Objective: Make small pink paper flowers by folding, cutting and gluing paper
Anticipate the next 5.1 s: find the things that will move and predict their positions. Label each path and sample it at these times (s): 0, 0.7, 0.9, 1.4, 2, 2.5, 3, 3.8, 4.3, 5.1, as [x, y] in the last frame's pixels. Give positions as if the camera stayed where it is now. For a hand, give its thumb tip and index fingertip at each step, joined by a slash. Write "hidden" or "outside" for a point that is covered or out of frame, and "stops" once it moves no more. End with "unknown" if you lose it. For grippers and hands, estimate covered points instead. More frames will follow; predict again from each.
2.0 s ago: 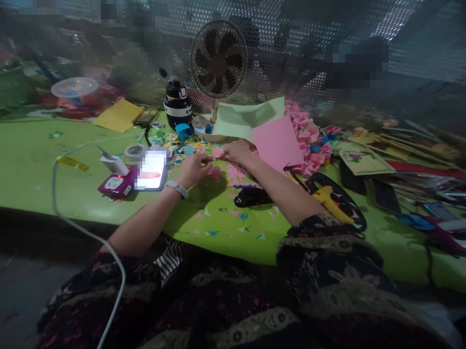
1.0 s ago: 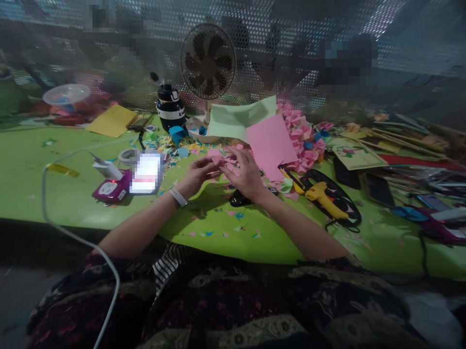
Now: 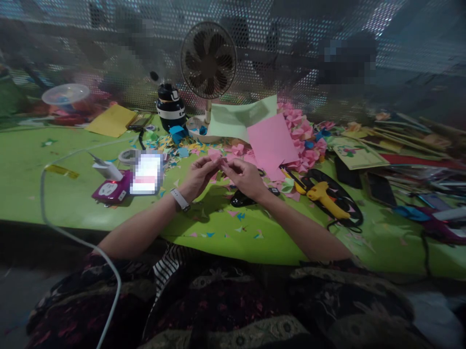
small pink paper piece: [221, 162] [224, 169] [224, 168] [223, 157] [222, 163] [220, 169] [221, 168] [225, 167] [225, 168] [226, 173]
left hand: [220, 160]/[216, 160] [224, 173]/[220, 170] [225, 172]/[220, 168] [214, 162]/[212, 155] [219, 157]/[215, 165] [222, 167]/[217, 171] [222, 168]/[219, 170] [226, 171]/[229, 168] [225, 170]/[230, 169] [225, 175]/[225, 178]
right hand: [220, 166]/[224, 173] [226, 175]/[231, 180] [226, 175]/[228, 181] [232, 167]/[233, 172] [230, 170]/[228, 163] [225, 176]/[218, 172] [225, 175]/[221, 173] [224, 165]/[229, 167] [225, 165]/[229, 168] [225, 168]/[237, 176]

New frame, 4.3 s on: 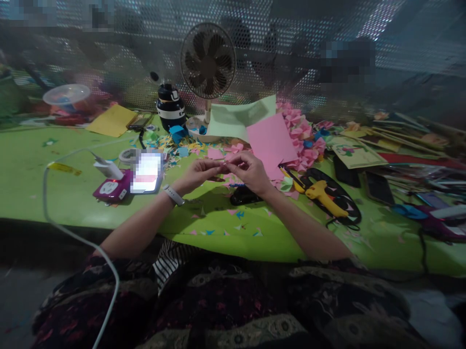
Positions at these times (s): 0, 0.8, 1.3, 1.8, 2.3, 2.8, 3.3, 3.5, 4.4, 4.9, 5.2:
small pink paper piece: [224, 167] [225, 172] [223, 173] [223, 175] [222, 168] [220, 167] [216, 156] stops
black-handled scissors: hidden hidden hidden hidden [247, 169] [248, 171] [243, 164] [233, 164] stops
left hand: [224, 169]/[229, 167] [224, 173]/[224, 176] [229, 177]/[226, 184] [228, 174]/[225, 181] [225, 168]/[225, 171] [221, 163]/[222, 169] [218, 155]/[217, 161] [214, 150]/[213, 157] [217, 154]/[215, 158] stops
right hand: [224, 164]/[229, 167] [224, 167]/[236, 174] [225, 167]/[234, 175] [224, 166]/[229, 179] [255, 177]/[256, 173] [258, 181]/[259, 179] [238, 169]/[248, 171] [229, 174]/[239, 174] [225, 174]/[234, 175] stops

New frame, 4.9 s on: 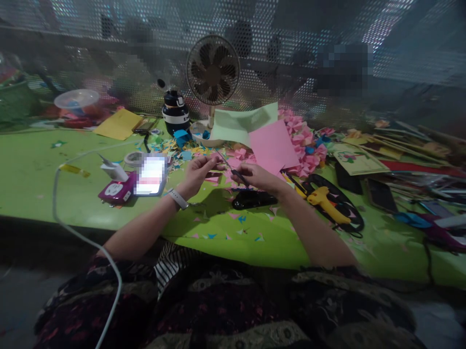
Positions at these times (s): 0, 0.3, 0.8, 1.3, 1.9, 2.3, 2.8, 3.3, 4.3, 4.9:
small pink paper piece: [218, 160] [218, 160] [217, 160] [217, 160] [216, 159] [216, 159] [217, 159] [217, 159] [217, 170] hidden
black-handled scissors: [232, 170] [233, 170] [232, 169] [234, 171] [233, 170] [234, 171] [234, 169] [237, 168] [242, 174] [242, 177]
left hand: [220, 158]/[218, 162] [220, 158]/[218, 163] [219, 156]/[217, 161] [220, 158]/[217, 163] [217, 156]/[215, 161] [217, 156]/[213, 161] [218, 157]/[215, 163] [217, 157]/[214, 162] [214, 166]/[215, 163] [219, 168]/[221, 168]
right hand: [228, 178]/[237, 178] [227, 178]/[238, 178] [226, 176]/[239, 177] [228, 178]/[239, 179] [227, 175]/[240, 180] [227, 176]/[240, 180] [227, 175]/[239, 180] [228, 173]/[241, 177] [244, 178]/[249, 179] [246, 180]/[251, 181]

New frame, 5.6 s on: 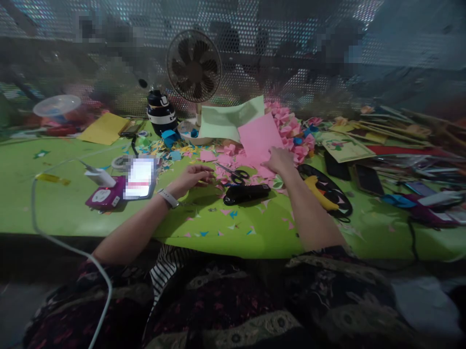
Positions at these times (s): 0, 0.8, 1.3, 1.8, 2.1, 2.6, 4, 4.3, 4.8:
small pink paper piece: hidden hidden [247, 150] [211, 162] [212, 162] [215, 162] [213, 164] stops
left hand: [212, 174]/[213, 172] [211, 171]/[213, 170] [212, 167]/[214, 168] [208, 162]/[206, 163] [210, 165]/[208, 165] [214, 168]/[217, 156] [215, 166]/[217, 162] [216, 168]/[217, 162] [216, 168]/[216, 167]
right hand: [262, 163]/[270, 152] [260, 162]/[263, 158] [248, 143]/[252, 150] [225, 170]/[212, 153] [218, 172]/[212, 171] [217, 162]/[224, 164] [219, 160]/[228, 164] [218, 159]/[226, 165] [214, 165]/[229, 170]

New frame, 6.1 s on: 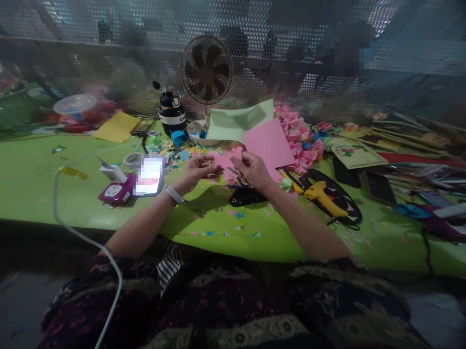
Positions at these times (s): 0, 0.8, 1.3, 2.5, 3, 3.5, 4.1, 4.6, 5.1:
small pink paper piece: [226, 161] [224, 161] [226, 165] [222, 167] [221, 166] [223, 169] [222, 170] [225, 170] [226, 171]
left hand: [219, 167]/[215, 160] [216, 164]/[214, 156] [214, 163]/[213, 154] [222, 167]/[214, 174] [225, 169]/[224, 170] [224, 169]/[228, 169] [223, 169]/[229, 169] [227, 172]/[230, 174] [228, 175]/[226, 179]
right hand: [230, 159]/[241, 168] [228, 170]/[234, 172] [231, 175]/[235, 177] [227, 174]/[221, 173] [223, 170]/[223, 170] [223, 167]/[229, 167] [224, 167]/[228, 167] [225, 164]/[232, 167] [222, 167]/[233, 172]

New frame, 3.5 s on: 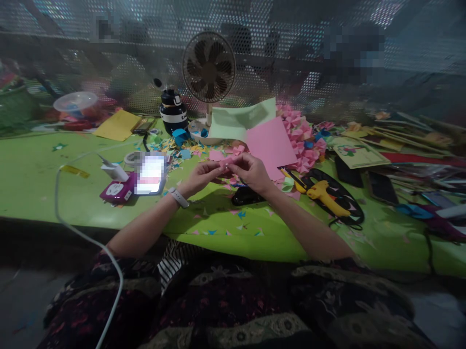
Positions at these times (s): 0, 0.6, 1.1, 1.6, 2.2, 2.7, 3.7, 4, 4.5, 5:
black-handled scissors: [242, 176] [242, 176] [242, 176] [242, 176] [242, 176] [245, 175] [233, 168] stops
small pink paper piece: [225, 168] [225, 169] [227, 169] [228, 170] [221, 166] [216, 161] [213, 156] stops
left hand: [226, 168]/[231, 169] [226, 168]/[231, 168] [229, 171]/[232, 174] [230, 174]/[229, 178] [225, 164]/[222, 169] [222, 163]/[218, 168] [219, 156]/[216, 161] stops
right hand: [226, 166]/[231, 166] [226, 166]/[230, 166] [228, 163]/[234, 166] [225, 166]/[236, 172] [247, 170]/[253, 172] [251, 182]/[257, 183] [231, 178]/[239, 175] [230, 179]/[238, 176] [229, 177]/[240, 174] [230, 174]/[242, 173]

